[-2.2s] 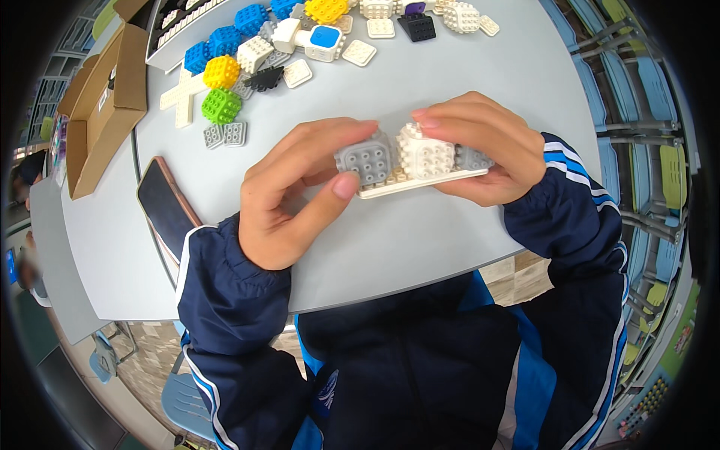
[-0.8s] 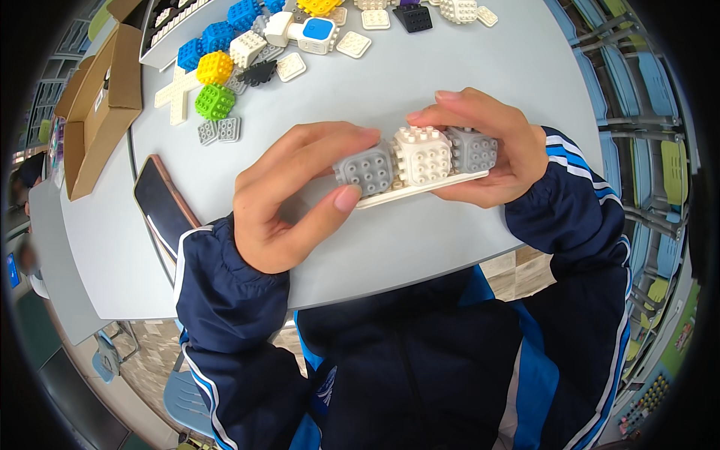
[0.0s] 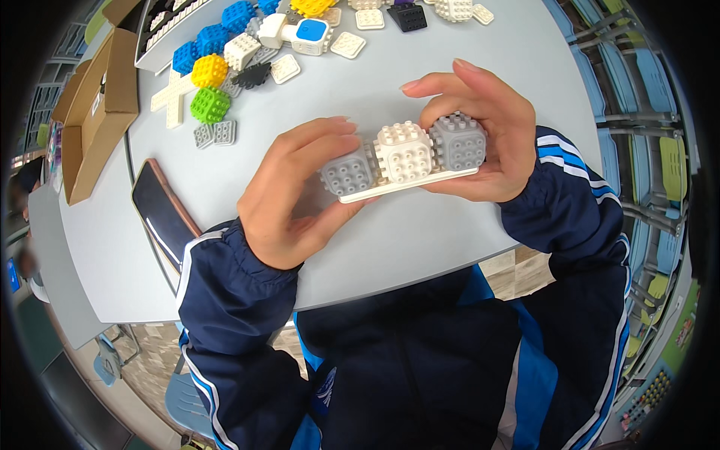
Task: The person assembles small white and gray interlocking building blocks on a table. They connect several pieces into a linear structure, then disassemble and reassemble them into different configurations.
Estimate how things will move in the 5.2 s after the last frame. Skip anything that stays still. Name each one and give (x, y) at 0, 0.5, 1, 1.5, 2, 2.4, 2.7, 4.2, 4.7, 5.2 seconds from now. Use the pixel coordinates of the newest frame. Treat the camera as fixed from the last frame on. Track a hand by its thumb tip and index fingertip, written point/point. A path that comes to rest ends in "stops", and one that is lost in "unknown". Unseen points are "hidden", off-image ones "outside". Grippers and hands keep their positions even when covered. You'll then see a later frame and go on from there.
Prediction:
white plate assembly with gray and white cubes: (405, 162) (405, 179) (404, 172) (402, 198) (402, 175) (388, 191) (387, 191) (381, 116) (367, 107) (371, 111)
left hand: (360, 196)/(349, 135) (366, 220)/(353, 169) (361, 212)/(347, 146) (380, 225)/(373, 172) (358, 207)/(353, 147) (368, 215)/(372, 147) (361, 213)/(366, 155) (334, 161)/(324, 109) (324, 139)/(304, 94) (330, 164)/(331, 119)
right hand: (416, 178)/(448, 51) (413, 199)/(411, 91) (413, 195)/(397, 123) (408, 200)/(388, 161) (414, 177)/(397, 119) (423, 191)/(408, 139) (419, 194)/(402, 141) (432, 121)/(417, 67) (409, 131)/(405, 74) (411, 133)/(406, 97)

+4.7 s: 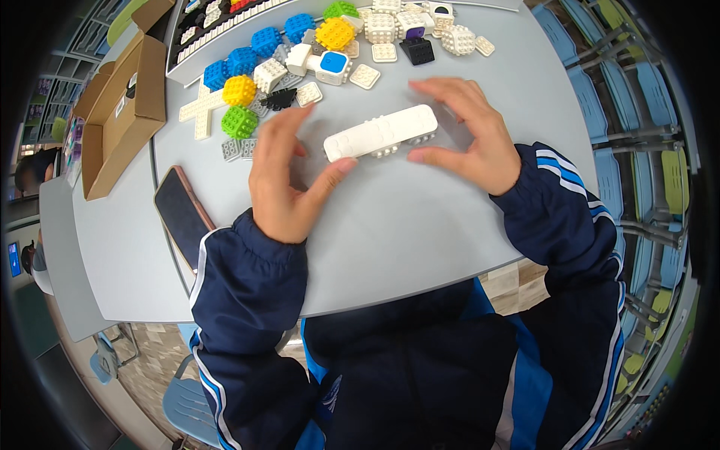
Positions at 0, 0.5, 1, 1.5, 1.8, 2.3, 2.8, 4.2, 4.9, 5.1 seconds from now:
left hand: (341, 160)/(325, 119) (345, 183)/(348, 142) (335, 175)/(353, 144) (338, 175)/(343, 135) (348, 173)/(337, 121) (349, 187)/(332, 125) (346, 175)/(339, 122) (257, 157)/(256, 134) (310, 69)/(312, 44) (282, 73)/(294, 54)
right hand: (416, 155)/(414, 104) (418, 157)/(415, 125) (418, 155)/(412, 129) (443, 111)/(445, 88) outside outside outside (393, 186)/(370, 183) (472, 3)/outside (465, 13)/outside

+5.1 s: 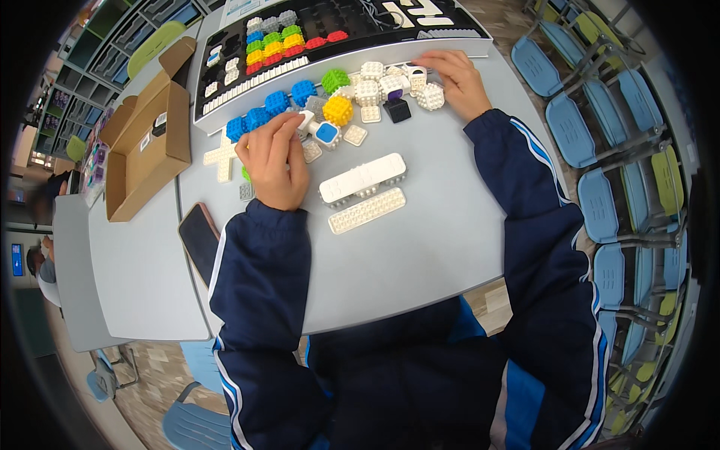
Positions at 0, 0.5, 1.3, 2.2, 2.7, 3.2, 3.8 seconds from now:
long white studded plate: (367, 210) (367, 210) (367, 210) (379, 227) (378, 227) (378, 226) hidden
white studded cube: (431, 97) (431, 95) (438, 93) (399, 124) (393, 132) stops
left hand: (291, 133)/(300, 118) (292, 132)/(298, 118) (297, 195)/(283, 169) (363, 243)/(322, 167) (366, 253)/(325, 164) (364, 251)/(324, 167) unknown
right hand: (440, 68)/(420, 57) (416, 98)/(417, 66) (427, 94)/(423, 67) (404, 138)/(399, 108) (403, 144)/(386, 123) (400, 139)/(392, 116) (402, 137)/(397, 108)

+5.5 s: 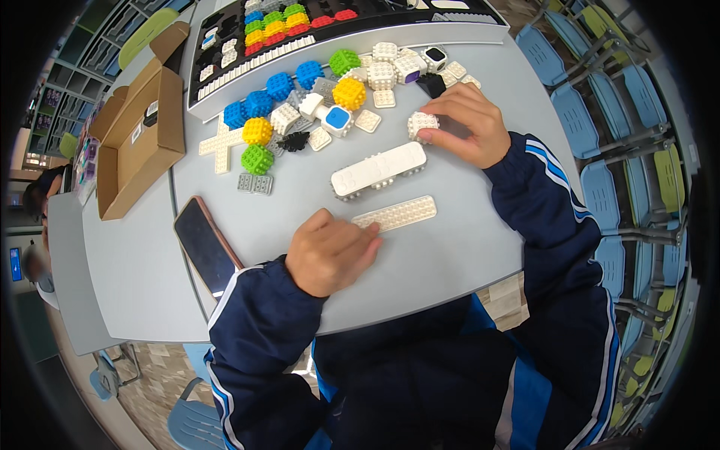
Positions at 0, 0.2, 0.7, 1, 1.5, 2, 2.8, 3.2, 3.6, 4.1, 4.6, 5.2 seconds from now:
white studded cube: (423, 127) (422, 122) (422, 121) (408, 125) (406, 127) (410, 125) (414, 118) stops
gray studded cube: hidden hidden hidden hidden hidden outside (368, 230) (355, 223) (368, 235) stops
gray studded cube: hidden hidden outside outside outside outside (408, 234) (435, 203) (425, 206) (427, 200) (433, 206) (428, 207)
left hand: (371, 240)/(379, 228) (373, 238)/(381, 229) (290, 54)/(285, 35) (263, 7)/outside (276, 9)/outside outside (374, 248)/(379, 209) (357, 248)/(348, 204) (371, 249)/(374, 216) stops
right hand: (424, 135)/(426, 112) (423, 131)/(426, 109) (424, 129)/(426, 108) (413, 139)/(410, 113) (410, 145)/(408, 113) (411, 140)/(413, 115) (404, 252)/(384, 206) (427, 220)/(423, 185) (429, 224)/(419, 193) (432, 222)/(423, 188) (437, 226)/(429, 195) (431, 228)/(422, 194)

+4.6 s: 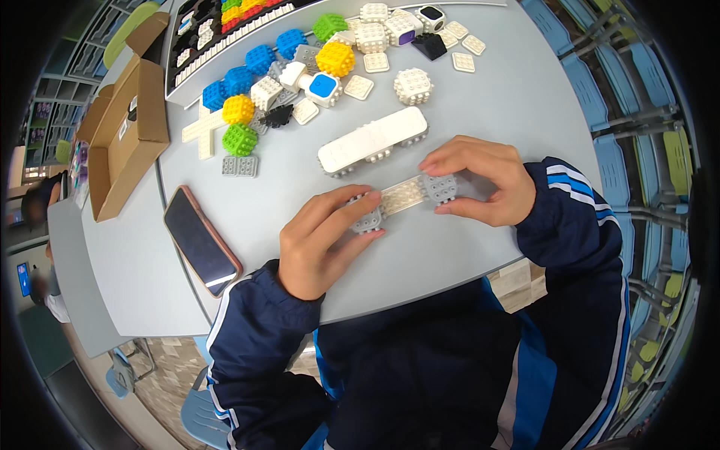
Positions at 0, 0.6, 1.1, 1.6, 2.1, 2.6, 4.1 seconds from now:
white studded cube: (413, 87) (413, 87) (413, 87) (413, 87) (411, 86) (399, 200) (396, 201)
left hand: (373, 235)/(372, 198) (371, 234)/(369, 197) (378, 226)/(377, 190) (364, 233)/(362, 187) (369, 227)/(364, 188) (367, 229)/(362, 190) (351, 237)/(350, 215)
right hand: (443, 209)/(433, 175) (437, 211)/(425, 173) (439, 210)/(421, 172) (445, 196)/(429, 154) (426, 99)/(415, 79) (422, 212)/(403, 187) (457, 204)/(452, 182)

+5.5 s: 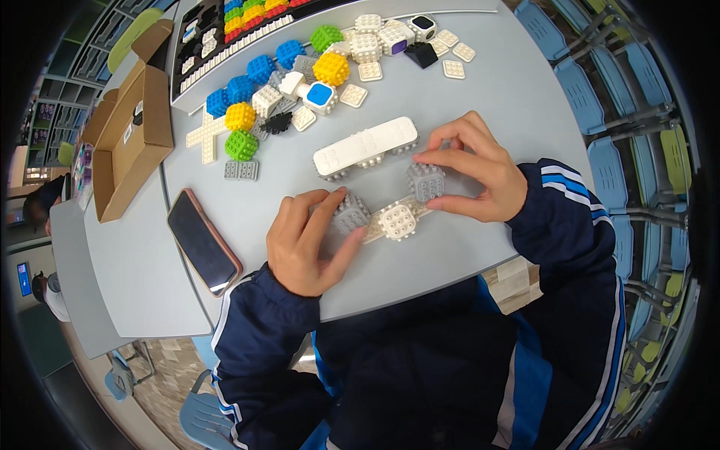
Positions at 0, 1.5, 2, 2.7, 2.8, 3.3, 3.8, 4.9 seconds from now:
long white studded plate: (398, 222) (398, 222) (398, 222) (398, 222) (398, 222) (410, 222) (409, 246) (412, 259)
white studded cube: (397, 222) (388, 200) (388, 192) stops
gray studded cube: (426, 181) (418, 178) (421, 181) (423, 184) (424, 184) (429, 186) (434, 180) (438, 225)
left hand: (353, 233)/(340, 193) (382, 225)/(377, 190) (371, 208)/(370, 173) (370, 206)/(365, 181) (373, 219)/(370, 194) (384, 244)/(390, 225) (380, 257)/(392, 249) (394, 285)/(372, 281)
right hand: (438, 206)/(420, 163) (432, 226)/(412, 180) (430, 215)/(412, 169) (431, 204)/(413, 174) (431, 203)/(414, 174) (436, 205)/(422, 173) (443, 203)/(431, 167) (441, 261)/(426, 237)

